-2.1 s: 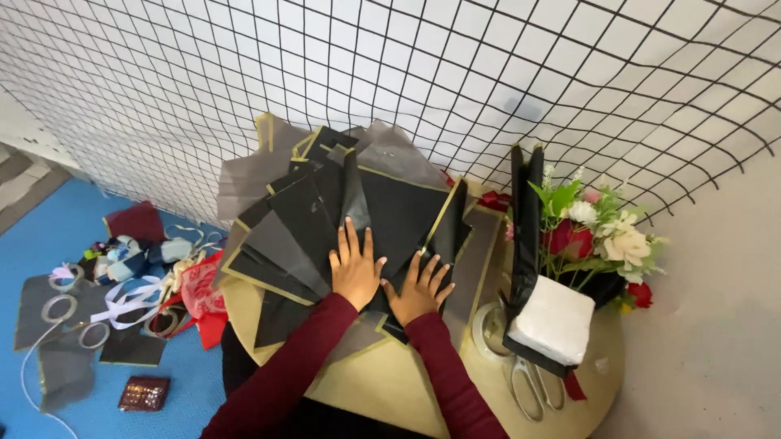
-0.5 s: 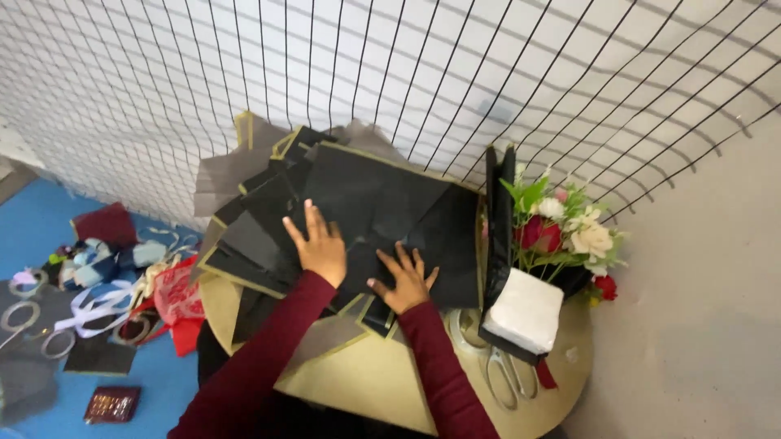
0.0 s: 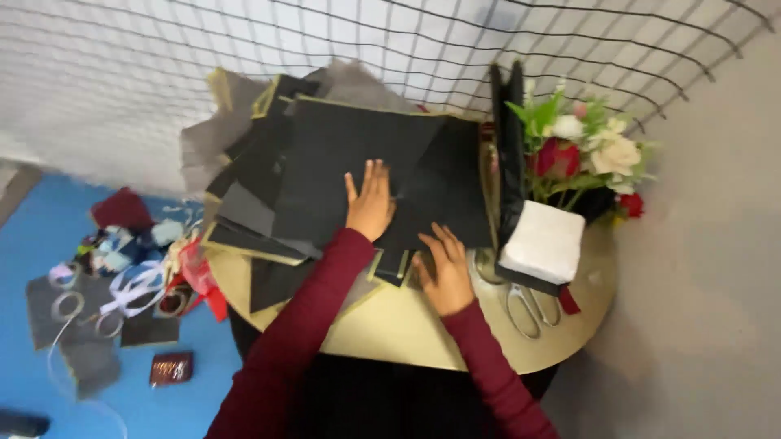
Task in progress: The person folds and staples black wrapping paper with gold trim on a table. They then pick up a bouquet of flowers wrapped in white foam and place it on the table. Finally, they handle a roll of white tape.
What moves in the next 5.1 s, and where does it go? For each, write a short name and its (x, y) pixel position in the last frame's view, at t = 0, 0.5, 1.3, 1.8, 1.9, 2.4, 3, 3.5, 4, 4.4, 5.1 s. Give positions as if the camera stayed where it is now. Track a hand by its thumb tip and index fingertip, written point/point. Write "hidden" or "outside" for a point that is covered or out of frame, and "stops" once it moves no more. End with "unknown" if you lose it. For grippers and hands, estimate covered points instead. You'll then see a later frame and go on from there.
roll of white tape: (489, 265) (466, 266) (410, 186) (419, 203) (419, 204) (412, 203) (411, 204) (426, 195) (422, 197) (422, 194) (435, 192)
left hand: (390, 203)/(386, 172) (394, 199)/(402, 175) (406, 197)/(408, 184) (406, 230)/(420, 202) (408, 231)/(420, 202) (413, 210)/(425, 202) (408, 211)/(421, 206) (416, 213)/(420, 192) (404, 194)/(404, 199) (415, 208)/(405, 200) (338, 166)/(351, 171)
right hand: (417, 260)/(421, 235) (455, 273)/(467, 253) (398, 216)/(413, 198) (403, 233)/(428, 170) (405, 233)/(429, 171) (400, 227)/(422, 173) (394, 230)/(415, 179) (406, 226)/(440, 167) (401, 227)/(437, 169) (401, 225)/(434, 171) (415, 219)/(460, 164)

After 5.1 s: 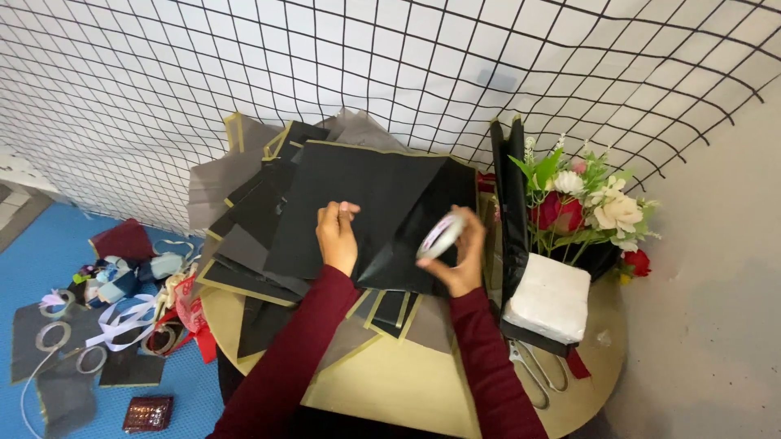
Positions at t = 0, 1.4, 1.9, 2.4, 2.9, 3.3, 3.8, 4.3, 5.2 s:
roll of white tape: (439, 238) (425, 238) (429, 237) (424, 238) stops
left hand: (344, 206)/(357, 212) (420, 245)/(423, 253) (422, 261)/(426, 254) (412, 262)/(425, 250) (410, 263)/(422, 255) stops
right hand: (418, 264)/(466, 211) (401, 266)/(431, 220) (405, 264)/(436, 222) (399, 266)/(431, 228) (399, 267)/(447, 219) (400, 266)/(439, 229) (401, 264)/(442, 227) (396, 267)/(434, 231) (401, 270)/(439, 211)

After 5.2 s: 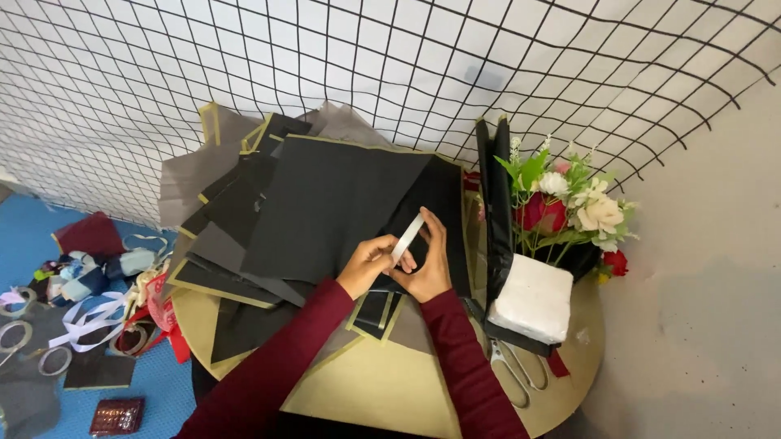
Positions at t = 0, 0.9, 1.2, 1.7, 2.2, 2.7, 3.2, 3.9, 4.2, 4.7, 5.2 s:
roll of white tape: (406, 239) (391, 247) (391, 245) (403, 243) (399, 244) (396, 245) (384, 249) (400, 241) (400, 241) (394, 245) (406, 238)
left hand: (396, 263)/(411, 260) (388, 247)/(402, 236) (386, 249)/(401, 236) (393, 258)/(407, 248) (392, 251)/(405, 243) (392, 250)/(404, 246) (384, 245)/(396, 241) (389, 263)/(408, 250) (390, 260)/(408, 255) (390, 252)/(403, 251) (396, 263)/(410, 259)
right hand: (385, 270)/(424, 210) (386, 267)/(397, 224) (384, 268)/(394, 227) (378, 269)/(417, 214) (381, 271)/(405, 222) (377, 277)/(406, 216) (378, 273)/(387, 228) (375, 271)/(415, 215) (375, 272)/(412, 219) (382, 265)/(397, 228) (384, 272)/(426, 211)

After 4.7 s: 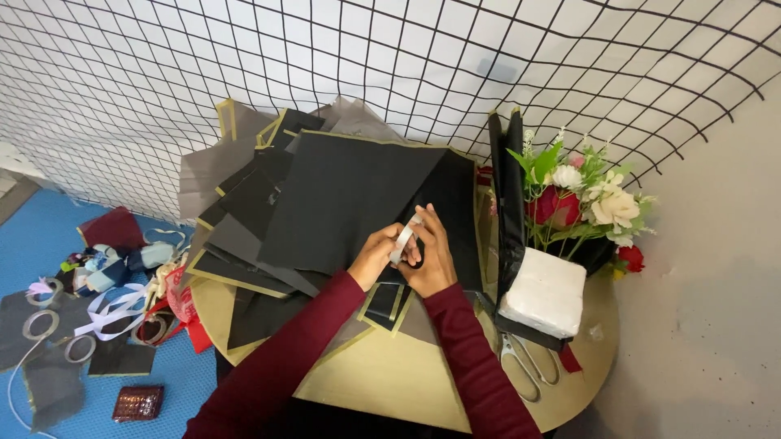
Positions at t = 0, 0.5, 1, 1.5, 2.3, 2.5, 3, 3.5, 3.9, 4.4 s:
right hand: (393, 259)/(408, 223) (395, 266)/(438, 206) (406, 256)/(436, 207) (402, 261)/(435, 208) (400, 257)/(435, 209) (404, 253)/(438, 210) (404, 252)/(432, 209) (407, 251)/(435, 206) (414, 247)/(439, 210) (413, 243)/(439, 212)

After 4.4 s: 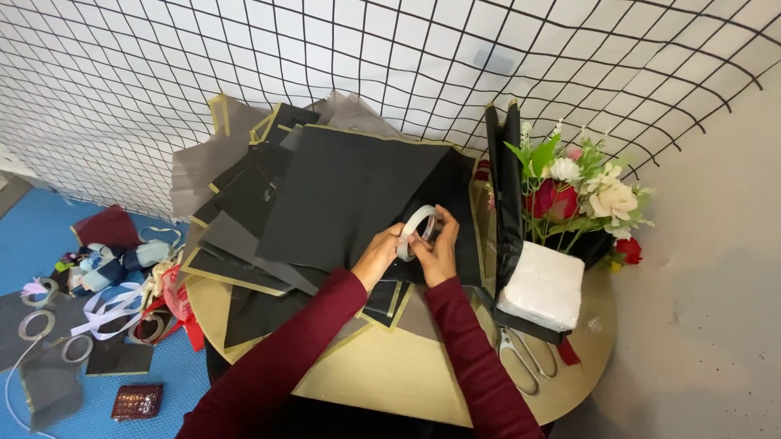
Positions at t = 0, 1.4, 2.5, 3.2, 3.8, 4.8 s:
right hand: (411, 238)/(436, 207) (409, 235)/(438, 208) (408, 237)/(435, 205) (445, 224)/(450, 211) (456, 224)/(450, 224) (397, 252)/(434, 207)

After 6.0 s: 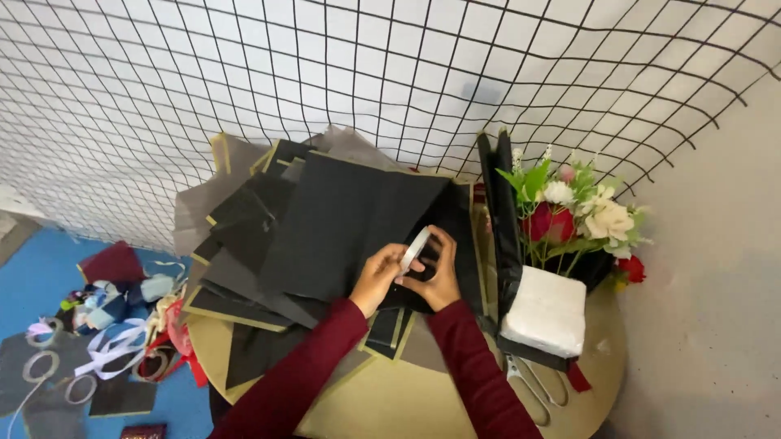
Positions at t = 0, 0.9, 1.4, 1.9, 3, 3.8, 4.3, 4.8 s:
left hand: (408, 265)/(418, 252) (402, 264)/(413, 261) (401, 263)/(412, 264) (398, 267)/(417, 262) (407, 269)/(419, 266) (409, 267)/(415, 270) (412, 257)/(415, 266) (414, 261)/(423, 252)
right hand: (395, 282)/(431, 228) (391, 282)/(425, 232) (389, 284)/(416, 237) (392, 284)/(418, 238) (391, 285)/(429, 227) (387, 285)/(431, 230) (390, 283)/(433, 230) (395, 276)/(440, 226)

